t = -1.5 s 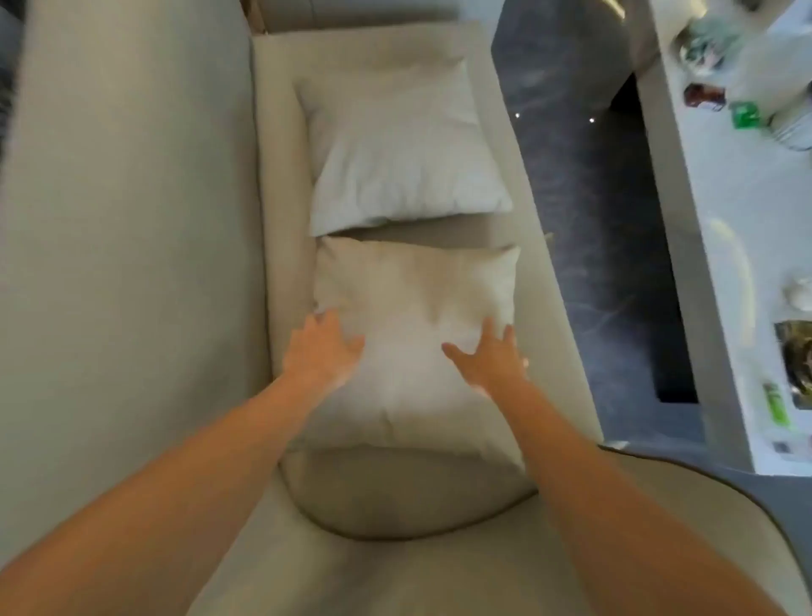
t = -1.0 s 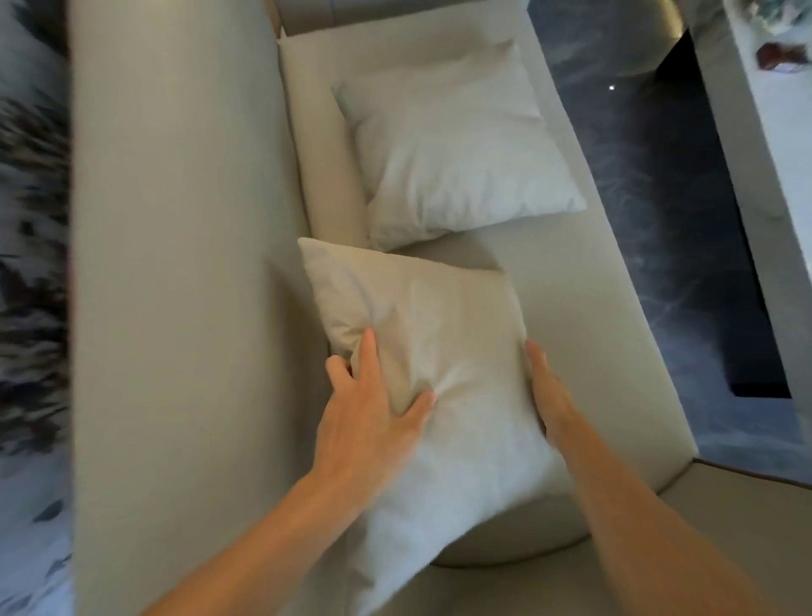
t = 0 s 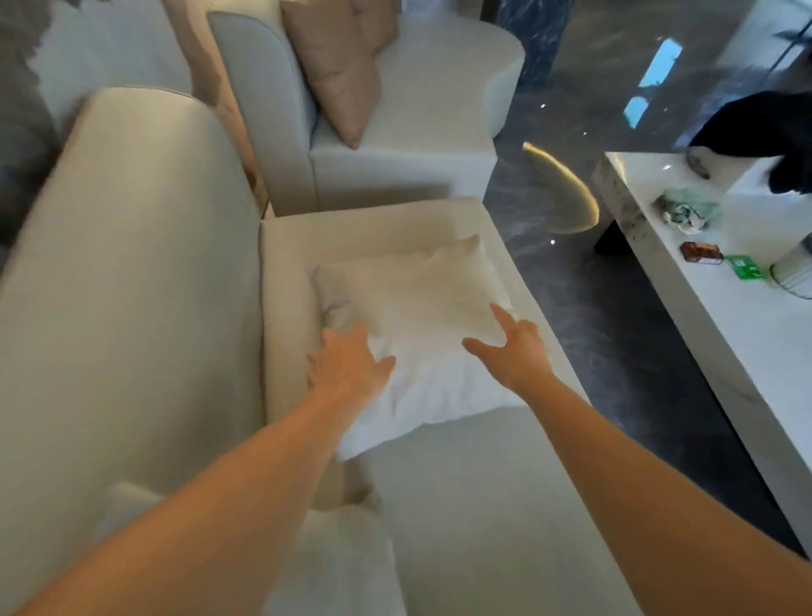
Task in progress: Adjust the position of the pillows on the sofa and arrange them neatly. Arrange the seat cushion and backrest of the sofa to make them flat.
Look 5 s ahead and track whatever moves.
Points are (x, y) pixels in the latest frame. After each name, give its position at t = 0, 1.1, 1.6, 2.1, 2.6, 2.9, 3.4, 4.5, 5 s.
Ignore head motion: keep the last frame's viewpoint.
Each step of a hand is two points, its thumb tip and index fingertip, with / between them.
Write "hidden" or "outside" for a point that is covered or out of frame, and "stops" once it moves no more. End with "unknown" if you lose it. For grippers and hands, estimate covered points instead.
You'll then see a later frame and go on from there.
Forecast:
off-white square pillow: (419, 337) (249, 292) (220, 185) stops
beige sofa with curved armrest: (431, 489) (431, 489) (431, 489) (431, 489) (451, 528) (448, 522) (416, 440) (386, 387) (383, 390)
left hand: (393, 357)/(363, 330) (224, 323)/(228, 274) outside unknown
right hand: (463, 339)/(493, 307) (297, 360)/(311, 367) outside unknown

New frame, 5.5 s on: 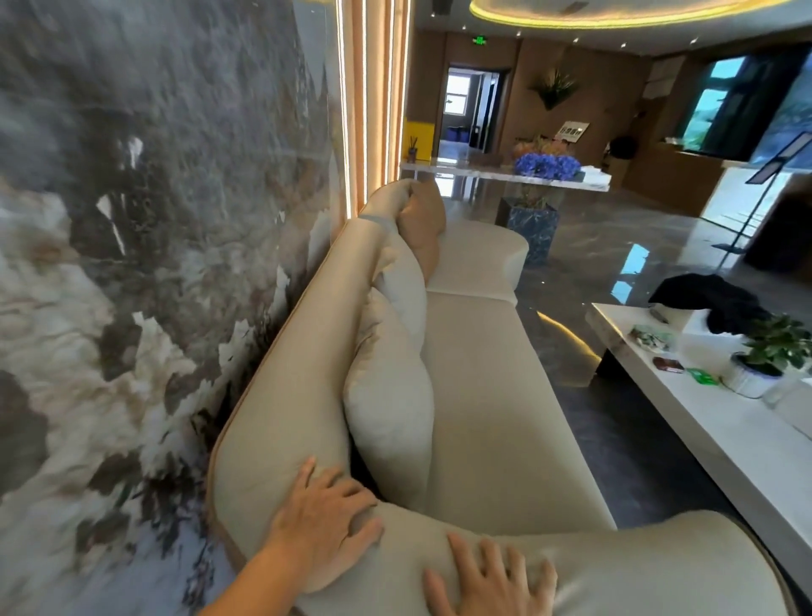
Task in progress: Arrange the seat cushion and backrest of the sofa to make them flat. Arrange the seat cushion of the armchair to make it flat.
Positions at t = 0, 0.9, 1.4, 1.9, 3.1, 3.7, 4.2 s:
beige sofa with curved armrest: (457, 419) (455, 429) (450, 417) (467, 446) stops
left hand: (381, 518)/(381, 495) (359, 529)/(363, 505) (356, 507)/(361, 487) (344, 521)/(344, 494) unknown
right hand: (416, 532)/(446, 488) (386, 574)/(422, 532) (398, 556)/(426, 524) (416, 564)/(434, 532) unknown

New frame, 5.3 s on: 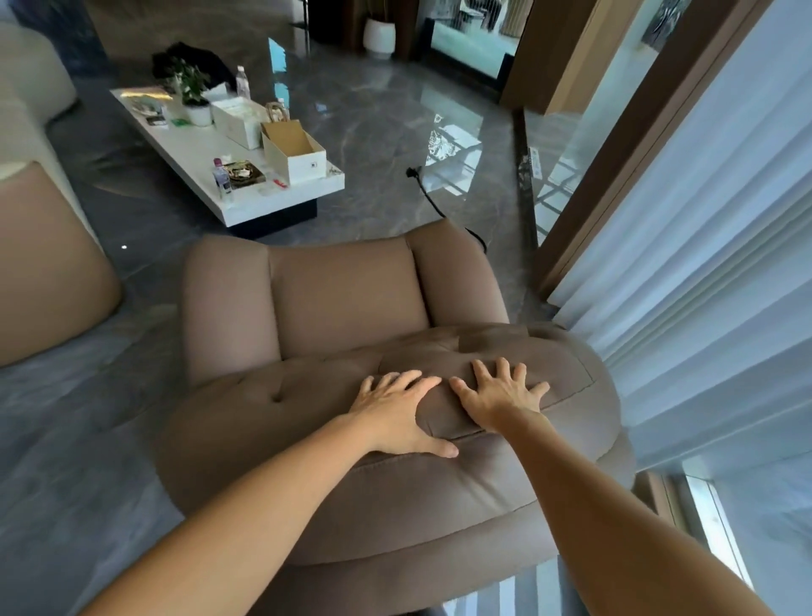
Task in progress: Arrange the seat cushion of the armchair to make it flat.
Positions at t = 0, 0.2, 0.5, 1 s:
brown leather armchair: (381, 387) (356, 381) (328, 361) (294, 331)
left hand: (457, 452)/(438, 374) (360, 454)/(372, 371) (230, 384)/(267, 315) (96, 283)/(172, 248)
right hand: (453, 375)/(473, 368) (386, 381)/(414, 366) (284, 333)/(325, 332) (164, 263)/(232, 286)

